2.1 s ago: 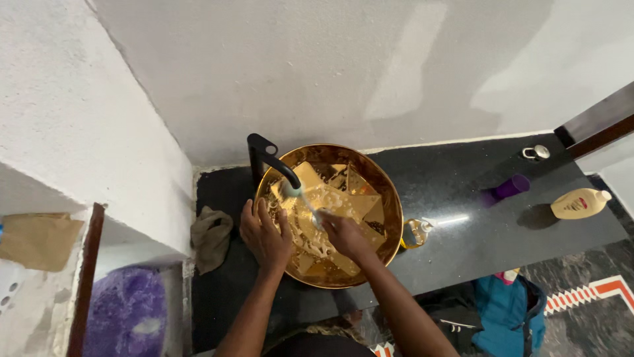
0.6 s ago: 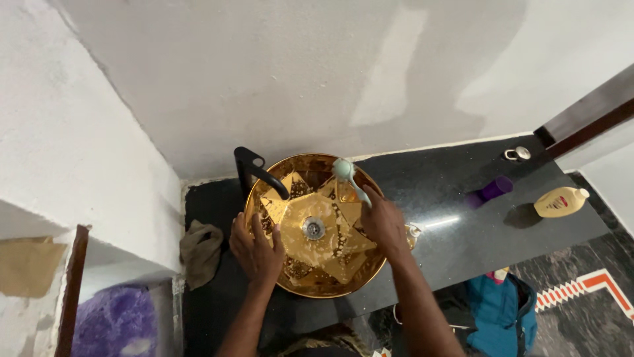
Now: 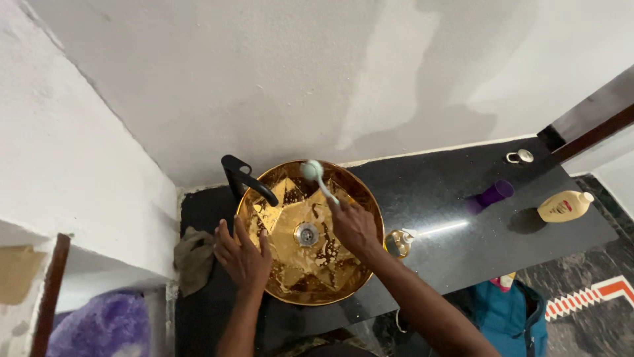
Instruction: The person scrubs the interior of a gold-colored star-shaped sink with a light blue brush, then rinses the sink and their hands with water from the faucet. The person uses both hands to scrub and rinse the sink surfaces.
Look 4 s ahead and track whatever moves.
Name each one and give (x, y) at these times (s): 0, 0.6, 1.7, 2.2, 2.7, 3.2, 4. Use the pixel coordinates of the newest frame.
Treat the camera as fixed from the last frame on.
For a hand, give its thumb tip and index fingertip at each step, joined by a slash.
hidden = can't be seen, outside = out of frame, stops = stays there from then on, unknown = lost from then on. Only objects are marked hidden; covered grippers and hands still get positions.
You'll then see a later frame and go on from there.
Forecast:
light blue scrub brush: (325, 190) (311, 201) (300, 214) (297, 211) (298, 208) (279, 259) (276, 244)
left hand: (263, 233)/(235, 217) (262, 237)/(235, 221) (242, 239)/(220, 231) (240, 239)/(220, 232) (232, 241)/(213, 236) (222, 245)/(204, 240) (239, 237)/(234, 237)
right hand: (340, 211)/(333, 196) (330, 223)/(315, 202) (317, 226)/(311, 216) (310, 225)/(311, 213) (311, 229)/(313, 218) (306, 278)/(306, 266) (294, 268)/(293, 250)

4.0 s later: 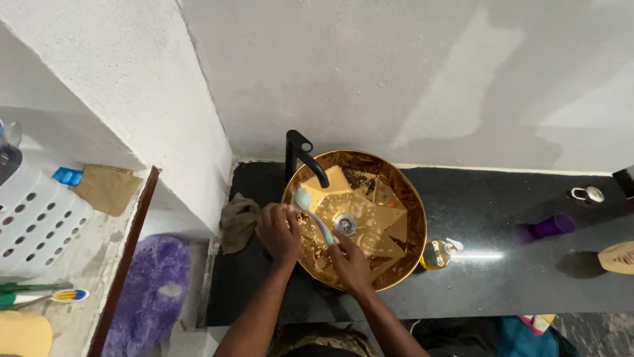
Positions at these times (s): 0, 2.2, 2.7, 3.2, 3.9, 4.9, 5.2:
light blue scrub brush: (319, 222) (331, 234) (388, 241) (430, 241) (414, 210) (386, 197) (386, 221)
left hand: (289, 207)/(284, 206) (331, 247)/(336, 224) (386, 254)/(392, 228) (374, 250)/(370, 228) (316, 232)/(297, 221) (312, 221)/(290, 207) (312, 222)/(291, 209)
right hand: (332, 247)/(333, 232) outside (431, 297)/(430, 287) (435, 244)/(435, 240) (421, 209)/(420, 203) (398, 211)/(396, 203) (391, 232)/(392, 232)

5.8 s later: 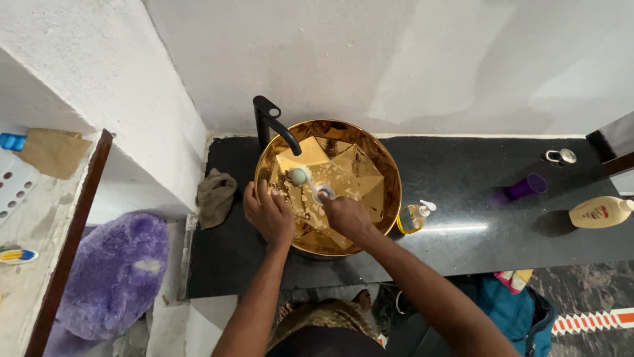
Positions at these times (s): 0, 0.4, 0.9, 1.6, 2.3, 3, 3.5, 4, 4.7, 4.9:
light blue scrub brush: (315, 189) (313, 193) (313, 219) (303, 182) (320, 166) (369, 170) (365, 156) (393, 158) (406, 175) (401, 191)
right hand: (328, 205)/(320, 194) (320, 209)/(314, 199) (322, 227)/(320, 218) (311, 192)/(311, 180) (326, 180)/(329, 164) (374, 191)/(373, 170) (374, 170)/(361, 154) (393, 163)/(395, 168) (422, 187)/(399, 177) (419, 204)/(396, 191)

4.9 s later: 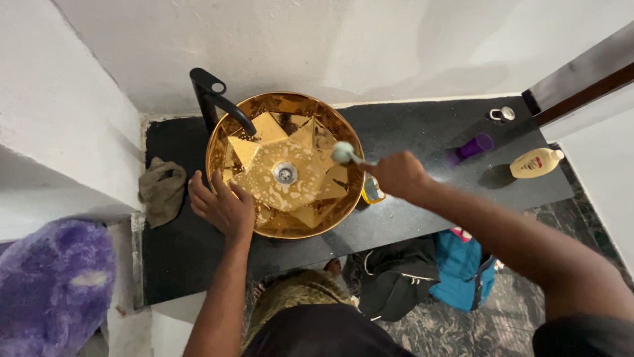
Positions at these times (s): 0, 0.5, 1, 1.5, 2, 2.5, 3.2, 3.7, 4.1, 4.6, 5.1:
light blue scrub brush: (364, 164) (362, 157) (351, 205) (334, 204) (345, 191) (300, 187) (292, 188) (292, 195) (300, 208) (286, 207) (298, 211)
left hand: (232, 185)/(216, 171) (232, 185)/(217, 170) (230, 183)/(217, 171) (232, 185)/(217, 170) (228, 183)/(213, 173) (221, 186)/(204, 181) (206, 192)/(195, 189) (191, 206)/(196, 203) (200, 236)/(205, 227) (206, 231)/(218, 223) (207, 227)/(223, 224)
right hand: (383, 175)/(359, 164) (382, 169)/(363, 151) (370, 210)/(358, 202) (348, 206)/(342, 200) (364, 197)/(351, 191) (322, 184)/(310, 181) (316, 185)/(301, 179) (319, 194)/(302, 186) (331, 207)/(317, 197) (315, 211)/(302, 200) (327, 213)/(314, 202)

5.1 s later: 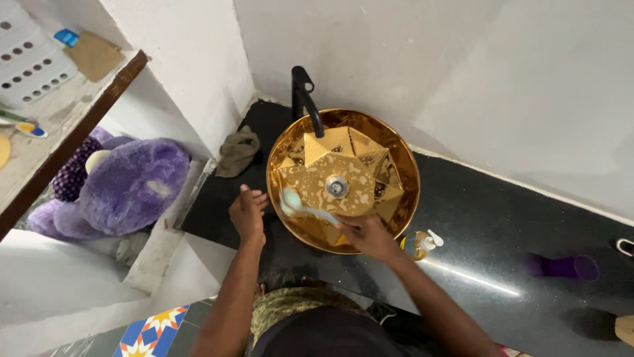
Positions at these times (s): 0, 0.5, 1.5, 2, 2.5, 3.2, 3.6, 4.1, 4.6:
light blue scrub brush: (319, 213) (320, 192) (318, 173) (302, 186) (327, 159) (296, 178) (323, 153) (305, 159) (327, 155)
left hand: (245, 186)/(260, 192) (250, 184)/(263, 190) (267, 159)/(261, 156) (276, 150)/(265, 141) (277, 153)/(266, 136) (275, 151)/(265, 136) stops
right hand: (341, 229)/(336, 215) (331, 205)/(325, 194) (327, 188)/(325, 176) (308, 202)/(305, 192) (326, 177)/(330, 166) (302, 194)/(307, 186) (316, 178)/(331, 165) (306, 179)/(314, 166) (325, 175)/(335, 163)

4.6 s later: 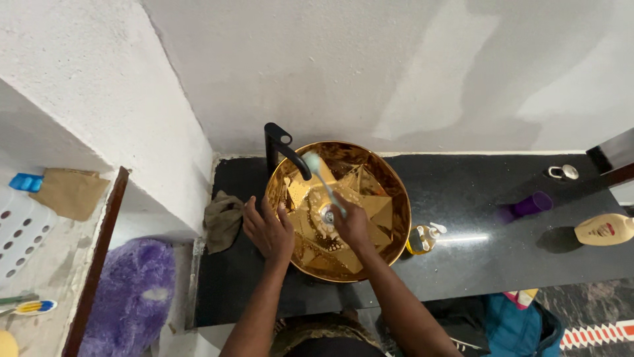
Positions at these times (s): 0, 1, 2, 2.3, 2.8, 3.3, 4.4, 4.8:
light blue scrub brush: (326, 186) (352, 172) (347, 181) (386, 189) (363, 181) (327, 173) (308, 200) (347, 256)
left hand: (280, 205)/(264, 195) (282, 202)/(266, 192) (284, 202)/(270, 193) (284, 200)/(269, 191) (280, 201)/(266, 192) (282, 201)/(269, 192) (285, 148)/(269, 121) (286, 147)/(282, 130)
right hand: (332, 206)/(335, 191) (358, 197)/(359, 184) (357, 208)/(355, 189) (389, 213)/(389, 199) (369, 205)/(368, 193) (333, 196)/(335, 186) (323, 215)/(322, 206) (369, 265)/(361, 254)

